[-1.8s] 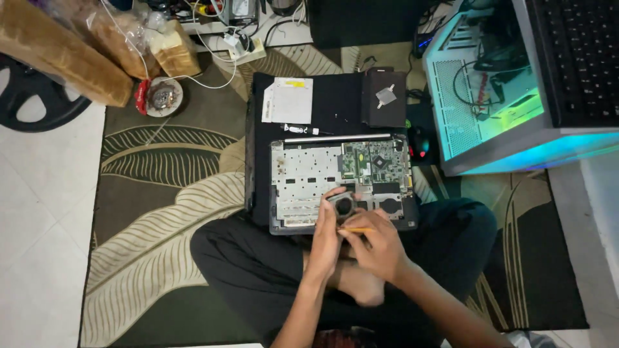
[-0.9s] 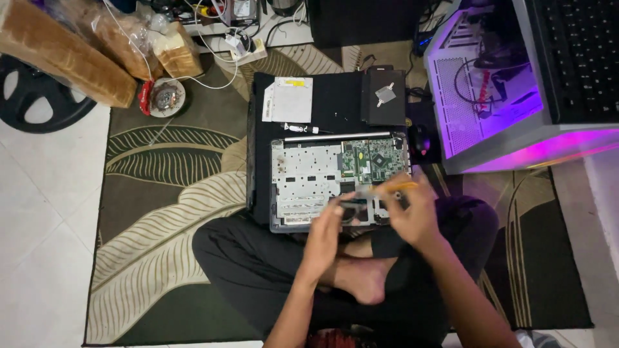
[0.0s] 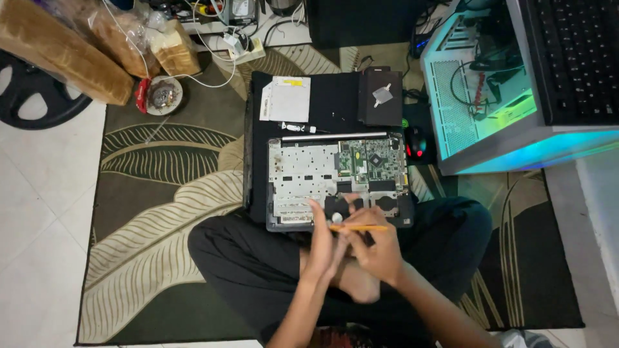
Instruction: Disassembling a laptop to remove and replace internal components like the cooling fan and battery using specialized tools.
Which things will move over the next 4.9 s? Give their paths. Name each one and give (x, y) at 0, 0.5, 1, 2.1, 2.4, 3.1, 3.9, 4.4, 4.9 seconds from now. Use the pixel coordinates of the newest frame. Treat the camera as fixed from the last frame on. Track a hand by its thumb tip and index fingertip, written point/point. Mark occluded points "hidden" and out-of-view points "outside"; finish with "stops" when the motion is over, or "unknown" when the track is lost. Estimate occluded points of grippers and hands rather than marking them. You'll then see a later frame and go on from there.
laptop cooling fan: (336, 210) (299, 210) (279, 226) (400, 207) (400, 208) (398, 210) (390, 210) stops
small orange-handled brush: (360, 228) (334, 211) (285, 126) (293, 139) stops
left hand: (305, 197)/(347, 196) (262, 198)/(307, 185) (271, 219)/(278, 200) (385, 209)/(384, 189) (386, 212)/(385, 194) (385, 213)/(383, 195) (372, 204)/(369, 201) (365, 205)/(363, 199) (365, 206)/(363, 200)
right hand: (339, 227)/(342, 228) (311, 219)/(315, 217) (296, 122)/(295, 121) (400, 203)/(400, 194) (399, 202)/(400, 195) (399, 205)/(397, 197) (354, 164)/(355, 158) (305, 143)/(303, 129) (301, 141)/(301, 134)

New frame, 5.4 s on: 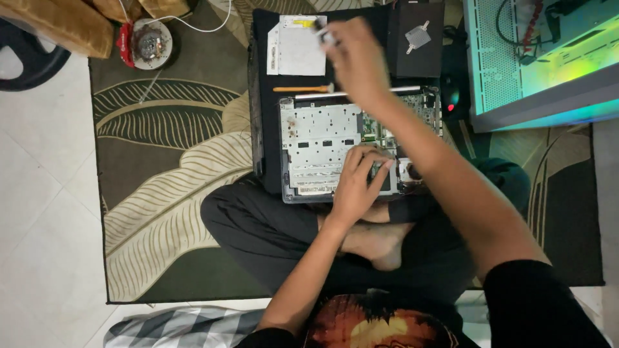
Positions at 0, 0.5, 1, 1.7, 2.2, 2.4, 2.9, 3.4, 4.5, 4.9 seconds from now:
black and white screwdriver: (325, 37) (393, 47) (417, 50) (445, 84) (476, 109) (484, 135) (511, 152) (521, 176) (512, 185) (480, 187)
left hand: (390, 167)/(388, 162) (388, 166)/(384, 162) (377, 144)/(376, 130) (392, 115)/(398, 107) (361, 76)/(361, 76) (360, 78)/(357, 75) (423, 171)/(430, 151) (426, 193)/(429, 181) (441, 199)/(446, 173) (425, 175)/(423, 154)
right hand: (331, 44)/(324, 34) (388, 52)/(403, 37) (423, 47)/(430, 41) (463, 78)/(457, 72) (492, 106)/(485, 100) (504, 130)/(494, 125) (521, 154)/(557, 131) (525, 179)/(576, 158) (475, 188)/(562, 175) (453, 187)/(507, 176)

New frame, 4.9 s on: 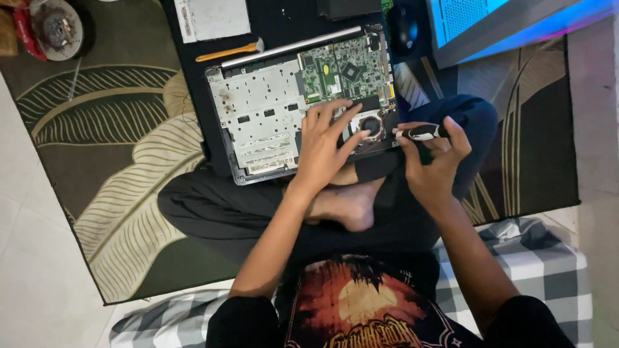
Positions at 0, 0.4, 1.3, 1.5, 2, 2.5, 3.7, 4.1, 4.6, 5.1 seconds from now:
black and white screwdriver: (426, 132) (416, 135) (404, 133) (401, 138) (403, 144) (403, 141) (401, 140) (396, 143) (400, 140) (464, 133)
left hand: (367, 130)/(362, 105) (367, 132)/(363, 111) (368, 133)/(362, 113) (367, 133)/(361, 112) (367, 132)/(362, 113) (361, 127)/(361, 113) (361, 127)/(360, 113) (361, 128)/(360, 113) (360, 128)/(359, 112) (306, 49)/(306, 39)
right hand: (401, 137)/(449, 117) (396, 137)/(435, 117) (394, 142)/(417, 121) (386, 143)/(399, 132) (385, 146)/(419, 137) (393, 146)/(419, 124) (391, 146)/(414, 122) (391, 143)/(406, 128) (387, 144)/(416, 127) (442, 140)/(498, 121)

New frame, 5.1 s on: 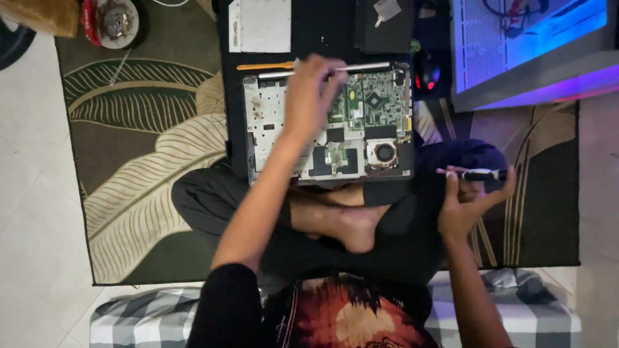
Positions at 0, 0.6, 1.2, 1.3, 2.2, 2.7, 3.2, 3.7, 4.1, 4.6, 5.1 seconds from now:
black and white screwdriver: (475, 175) (466, 174) (488, 193) (471, 198) (445, 172) (396, 165) (383, 169) (383, 169) (385, 175) stops
left hand: (342, 78)/(344, 69) (328, 51)/(322, 49) (371, 151)/(373, 153) (371, 162)/(376, 160) (368, 165)/(376, 146) (371, 149)/(373, 130) (371, 148)/(371, 138) stops
right hand: (453, 178)/(508, 169) (443, 176)/(494, 168) (440, 174)/(548, 197) (426, 184)/(521, 204) (407, 164)/(497, 174) (385, 174)/(416, 160) (373, 174)/(398, 162) (374, 175)/(388, 160) (375, 178)/(404, 170) (380, 177)/(408, 164) (379, 176)/(397, 168)

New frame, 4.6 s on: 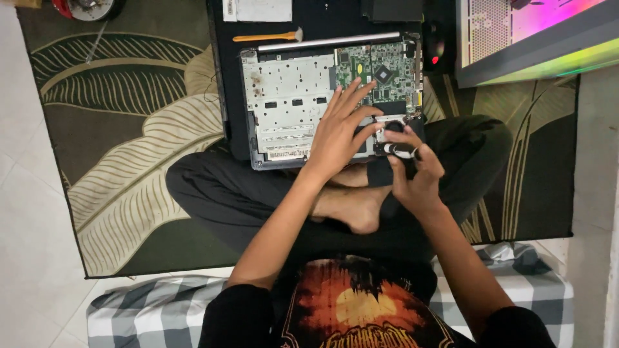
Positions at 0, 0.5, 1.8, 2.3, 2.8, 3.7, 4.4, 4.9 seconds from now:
black and white screwdriver: (400, 150) (395, 153) (475, 150) (459, 154) (453, 155) stops
small silver heatsink plate: outside outside outside outside outside (394, 59) (398, 60) (400, 64)
left hand: (383, 124)/(380, 114) (384, 125)/(382, 114) (385, 125)/(380, 118) (396, 29)/(393, 8) outside (397, 72)/(387, 49) (396, 76)/(391, 68) (395, 118)/(400, 78)
right hand: (390, 155)/(424, 141) (388, 153)/(411, 144) (457, 159)/(511, 141) (445, 158)/(484, 136) (435, 160)/(469, 142) stops

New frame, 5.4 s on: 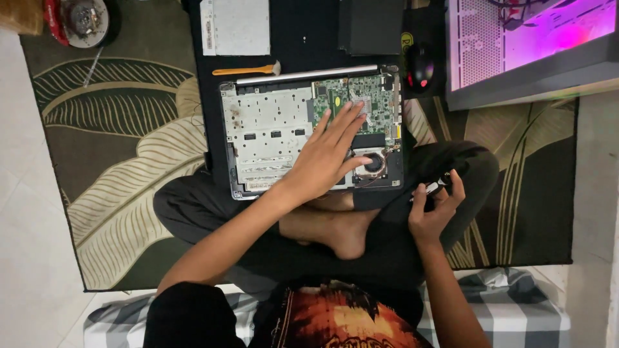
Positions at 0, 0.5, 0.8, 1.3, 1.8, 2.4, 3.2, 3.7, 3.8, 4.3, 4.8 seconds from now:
black and white screwdriver: (435, 186) (436, 185) (438, 185) (434, 185) (443, 174) (432, 203) (421, 206) (420, 192) (441, 174) (417, 105) (405, 106)
left hand: (373, 158)/(364, 113) (373, 157)/(366, 116) (327, 82)/(326, 75) (304, 41)/(299, 41) (312, 88)/(307, 88) (359, 175)/(354, 163) (357, 175)/(352, 165) (353, 164)/(354, 158) (345, 159)/(348, 150) (367, 132)/(371, 99) (368, 134)/(375, 103)
right hand: (423, 187)/(455, 172) (422, 186)/(454, 170) (423, 188)/(453, 172) (421, 189)/(451, 172) (428, 178)/(473, 162) (391, 189)/(497, 217) (386, 190)/(480, 232) (378, 175)/(473, 213) (408, 158)/(509, 189) (406, 118)/(450, 89) (397, 117)/(425, 90)

